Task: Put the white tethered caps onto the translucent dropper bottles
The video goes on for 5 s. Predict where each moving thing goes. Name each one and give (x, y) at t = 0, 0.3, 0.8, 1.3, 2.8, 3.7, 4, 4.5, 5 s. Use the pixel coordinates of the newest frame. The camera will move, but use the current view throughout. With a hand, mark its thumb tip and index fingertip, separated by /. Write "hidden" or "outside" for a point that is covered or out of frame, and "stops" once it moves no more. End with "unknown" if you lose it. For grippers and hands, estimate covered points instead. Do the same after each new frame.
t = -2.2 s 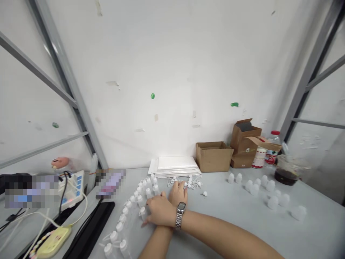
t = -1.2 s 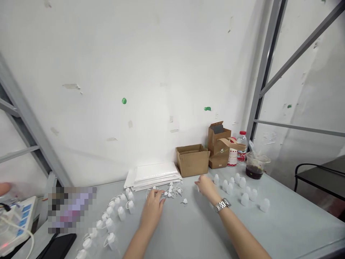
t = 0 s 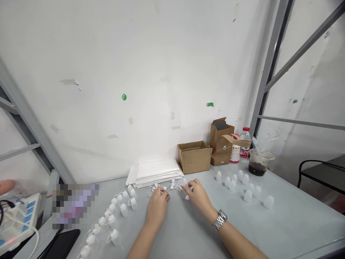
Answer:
translucent dropper bottle: (188, 188) (180, 188) (172, 199) (170, 200) (172, 201) (171, 194) stops
left hand: (166, 196)/(170, 196) (162, 185)/(162, 184) (164, 188)/(166, 185) (165, 188)/(164, 186) (169, 189)/(173, 189) stops
right hand: (185, 184)/(186, 189) (178, 189)/(179, 191) (169, 200)/(171, 205) (169, 201)/(170, 207) (174, 200)/(171, 209) (172, 195)/(173, 200) (174, 194)/(173, 203) (173, 192)/(172, 199) (174, 194)/(172, 202)

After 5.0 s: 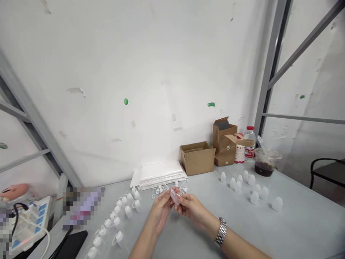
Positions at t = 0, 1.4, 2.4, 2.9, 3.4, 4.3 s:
left hand: (171, 190)/(176, 188) (169, 189)/(176, 188) (169, 190)/(173, 187) (169, 190)/(175, 188) (171, 191)/(174, 187) (165, 187)/(164, 179)

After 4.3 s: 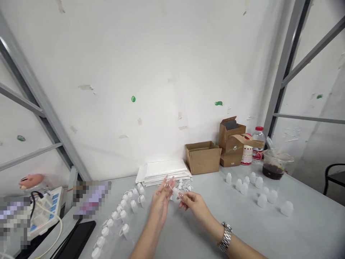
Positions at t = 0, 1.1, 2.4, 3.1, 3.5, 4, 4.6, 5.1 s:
translucent dropper bottle: (177, 194) (194, 178) (178, 199) (179, 195) (178, 195) (179, 192) (177, 196) (179, 193)
white tethered cap: hidden (169, 197) (173, 189) stops
left hand: (169, 184)/(169, 177) (167, 200)/(173, 193) (172, 187)/(173, 186) stops
right hand: (180, 193)/(180, 202) (193, 179)/(192, 181) (182, 195)/(176, 206) (178, 197)/(181, 202) (181, 194)/(178, 202) (182, 191)/(180, 197) (180, 196)/(181, 203) (182, 191)/(179, 198)

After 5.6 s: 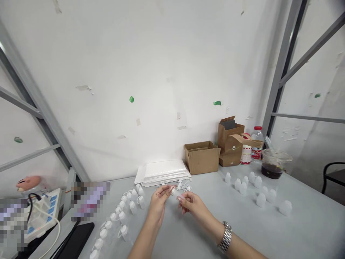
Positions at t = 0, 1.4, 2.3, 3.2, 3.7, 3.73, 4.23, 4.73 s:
translucent dropper bottle: (178, 196) (176, 198) (177, 198) (182, 189) (181, 192) (181, 192) (179, 195) (179, 195)
left hand: (173, 189)/(172, 187) (161, 184)/(165, 177) (165, 186)/(168, 178) (163, 185)/(164, 182) (161, 183)/(164, 179) (162, 183)/(164, 180) (167, 186)/(168, 180) (169, 186)/(169, 180)

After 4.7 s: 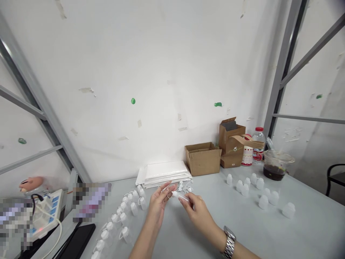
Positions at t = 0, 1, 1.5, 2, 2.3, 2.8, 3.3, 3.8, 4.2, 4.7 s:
translucent dropper bottle: (181, 196) (181, 193) (160, 205) (135, 220) stops
white tethered cap: (175, 194) (180, 187) (159, 200) (134, 216) stops
translucent dropper bottle: (229, 179) (229, 179) (229, 179) (229, 179) (229, 179) (211, 185) (192, 192) (189, 195) (188, 197) (185, 205)
right hand: (181, 198)/(182, 205) (179, 199)/(177, 198) unknown

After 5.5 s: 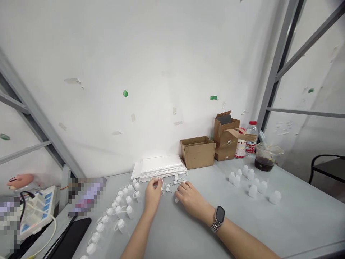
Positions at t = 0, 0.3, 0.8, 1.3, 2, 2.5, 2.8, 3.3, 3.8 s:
translucent dropper bottle: (177, 199) (176, 200) (176, 191) (176, 191) (175, 193) (174, 191) (175, 189) stops
white tethered cap: (161, 182) (160, 181) (167, 183) (172, 187) (172, 187) (170, 185) (171, 183) stops
left hand: (162, 178)/(162, 181) (160, 177)/(156, 182) (168, 182)/(168, 179) (174, 185)/(174, 183) (174, 185)/(178, 185) (171, 183)/(174, 181) (172, 184)/(176, 178) stops
right hand: (181, 196)/(179, 199) (181, 196)/(178, 198) (175, 196)/(181, 200) (173, 196)/(177, 199) (175, 196)/(175, 202) (173, 195)/(172, 196) (173, 194)/(174, 195) (177, 194)/(176, 192) (177, 193)/(176, 191)

